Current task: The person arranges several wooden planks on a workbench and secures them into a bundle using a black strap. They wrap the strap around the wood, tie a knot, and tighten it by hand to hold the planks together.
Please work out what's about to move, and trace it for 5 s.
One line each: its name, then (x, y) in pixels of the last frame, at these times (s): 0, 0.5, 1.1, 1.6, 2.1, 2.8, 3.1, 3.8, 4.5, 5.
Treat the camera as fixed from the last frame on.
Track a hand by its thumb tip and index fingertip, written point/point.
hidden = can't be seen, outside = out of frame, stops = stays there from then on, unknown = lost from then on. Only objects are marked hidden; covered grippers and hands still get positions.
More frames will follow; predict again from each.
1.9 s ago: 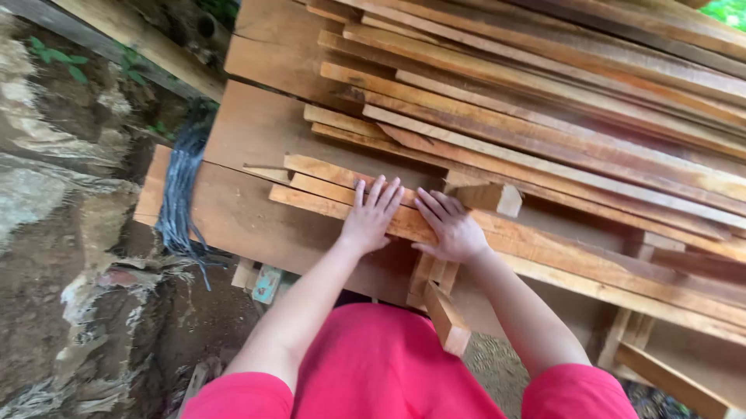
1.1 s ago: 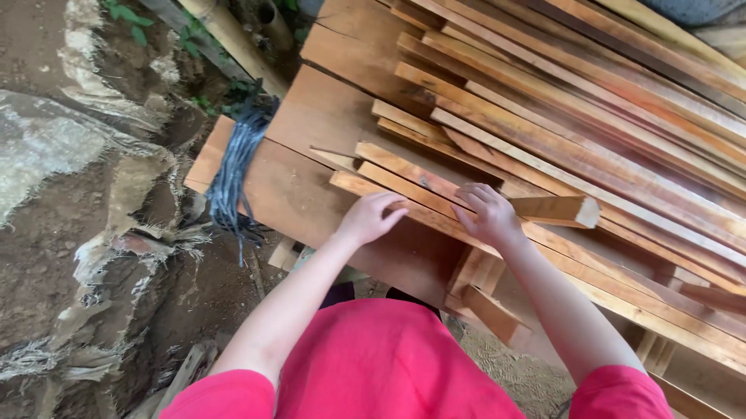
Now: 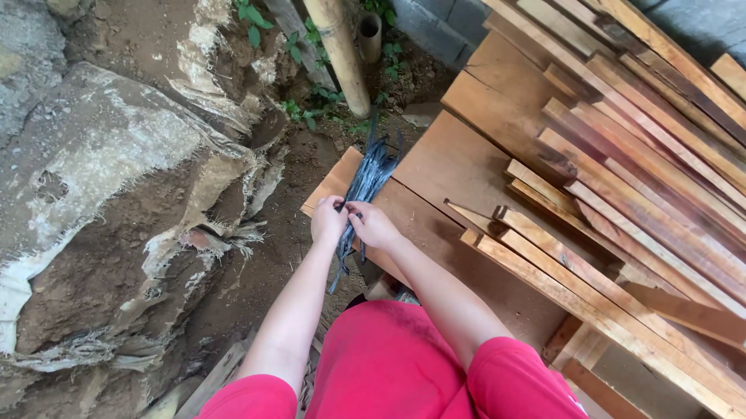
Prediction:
black plastic strap: hidden (364, 219) (437, 217) (559, 261) (546, 297) (588, 321) (586, 317) (570, 308) (606, 274) (575, 263)
left hand: (346, 209)/(344, 204) (361, 217)/(359, 217) (424, 276)/(420, 272) (466, 265)/(471, 279) (493, 267)/(505, 263) (506, 274)/(518, 267) (512, 292)/(500, 288) (496, 309)/(505, 312) (595, 275)/(591, 261) (580, 254)/(581, 271)
right hand: (351, 217)/(344, 205) (368, 211)/(356, 204) (439, 189)/(430, 193) (565, 216)/(555, 213) (549, 253)/(543, 249) (561, 254)/(572, 262) (590, 250)/(583, 249) (585, 275)/(581, 267) (651, 246)/(635, 254) (600, 281)/(590, 263)

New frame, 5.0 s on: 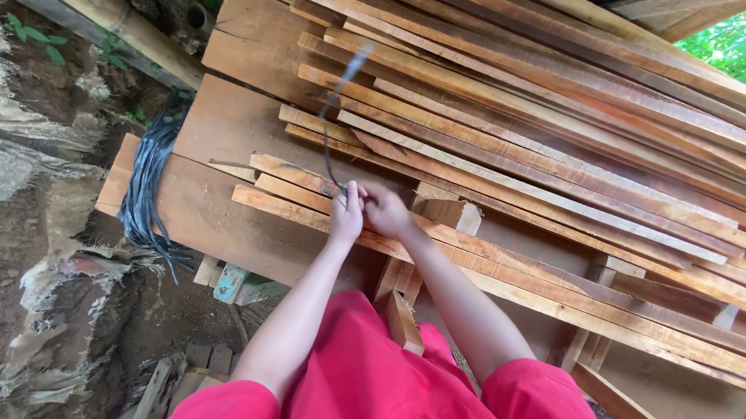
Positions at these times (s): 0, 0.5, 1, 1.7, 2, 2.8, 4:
black plastic strap: (345, 193) (372, 190) (362, 217) stops
left hand: (352, 183)/(366, 199) (345, 218)/(350, 252) (388, 154)/(378, 181) (366, 204)/(371, 191) (362, 193)/(363, 193) (358, 201)/(346, 177) (367, 199)/(364, 195)
right hand: (365, 203)/(353, 188) (375, 179)/(371, 179) (369, 205)/(366, 202) (375, 193)/(374, 205) (380, 190)/(376, 202) (372, 190)/(372, 203) (371, 195)/(376, 194)

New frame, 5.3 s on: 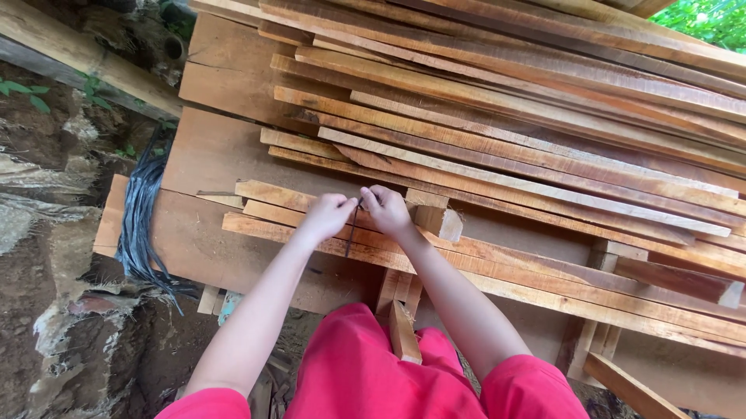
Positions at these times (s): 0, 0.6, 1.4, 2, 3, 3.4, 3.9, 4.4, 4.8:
left hand: (353, 205)/(351, 217) (354, 203)/(350, 222) (346, 228)/(350, 245) (343, 210)/(339, 223) (356, 214)/(349, 228) (353, 208)/(352, 229) (355, 209)/(357, 224) stops
right hand: (363, 192)/(366, 206) (363, 191)/(367, 203) (354, 183)/(354, 195) (358, 180)/(354, 193) (354, 178)/(351, 193) (366, 190)/(374, 195) (356, 200)/(354, 208) (355, 191)/(355, 198) (357, 189)/(356, 194)

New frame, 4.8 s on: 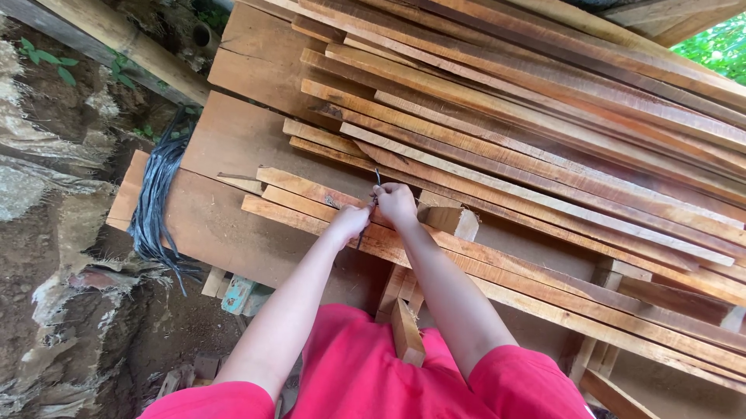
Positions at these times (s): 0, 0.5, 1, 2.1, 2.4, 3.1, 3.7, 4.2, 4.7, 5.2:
left hand: (374, 207)/(372, 220) (372, 207)/(372, 221) (377, 206)/(375, 223) (371, 201)/(372, 222) (373, 210)/(372, 223) (353, 210)/(363, 210) (361, 153)/(350, 170) (364, 135)/(360, 148) (364, 193)/(367, 190) (367, 194)/(372, 187)

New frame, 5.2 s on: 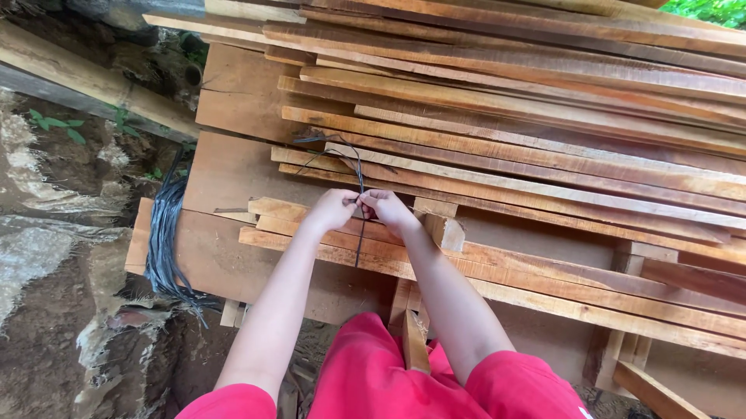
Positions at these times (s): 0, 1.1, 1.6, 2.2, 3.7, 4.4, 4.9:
black plastic strap: (362, 216) (362, 222) (360, 234) (361, 234) (363, 223) stops
left hand: (357, 207)/(362, 199) (353, 206)/(360, 211) (361, 246)/(361, 252) (362, 245)/(361, 250) (345, 189)/(348, 191) (350, 211)/(352, 211) (364, 208)/(363, 207)
right hand: (361, 196)/(358, 205) (363, 202)/(359, 202) (361, 202)/(360, 202) (363, 216)/(367, 225) (360, 199)/(365, 210) stops

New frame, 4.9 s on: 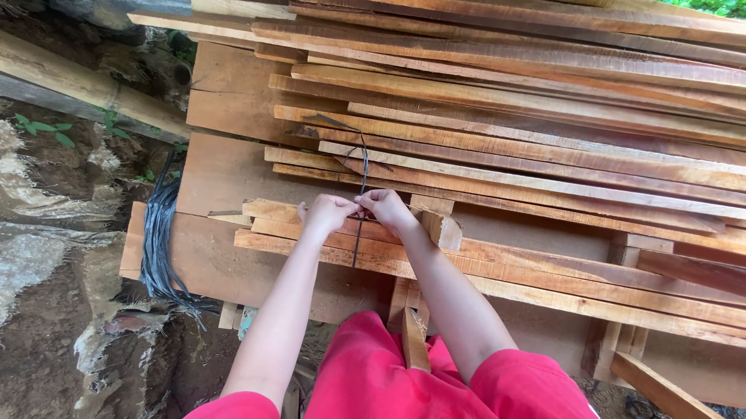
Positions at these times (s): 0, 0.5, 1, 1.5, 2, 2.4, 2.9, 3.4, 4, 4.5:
left hand: (358, 207)/(357, 206) (353, 206)/(356, 205) (353, 204)/(355, 203) (351, 198)/(350, 202) (341, 189)/(343, 194) (361, 221)/(339, 197) (385, 275)/(362, 230) (371, 284)/(353, 243) (197, 305)/(198, 300) (121, 291)/(128, 274)
right hand: (358, 199)/(357, 207) (362, 206)/(355, 201) (350, 220)/(358, 215) (362, 205)/(369, 212) (368, 228)/(375, 232) (397, 259)/(400, 252) (426, 286)/(448, 242) (427, 284)/(433, 265) (215, 286)/(218, 276) (153, 264)/(172, 256)

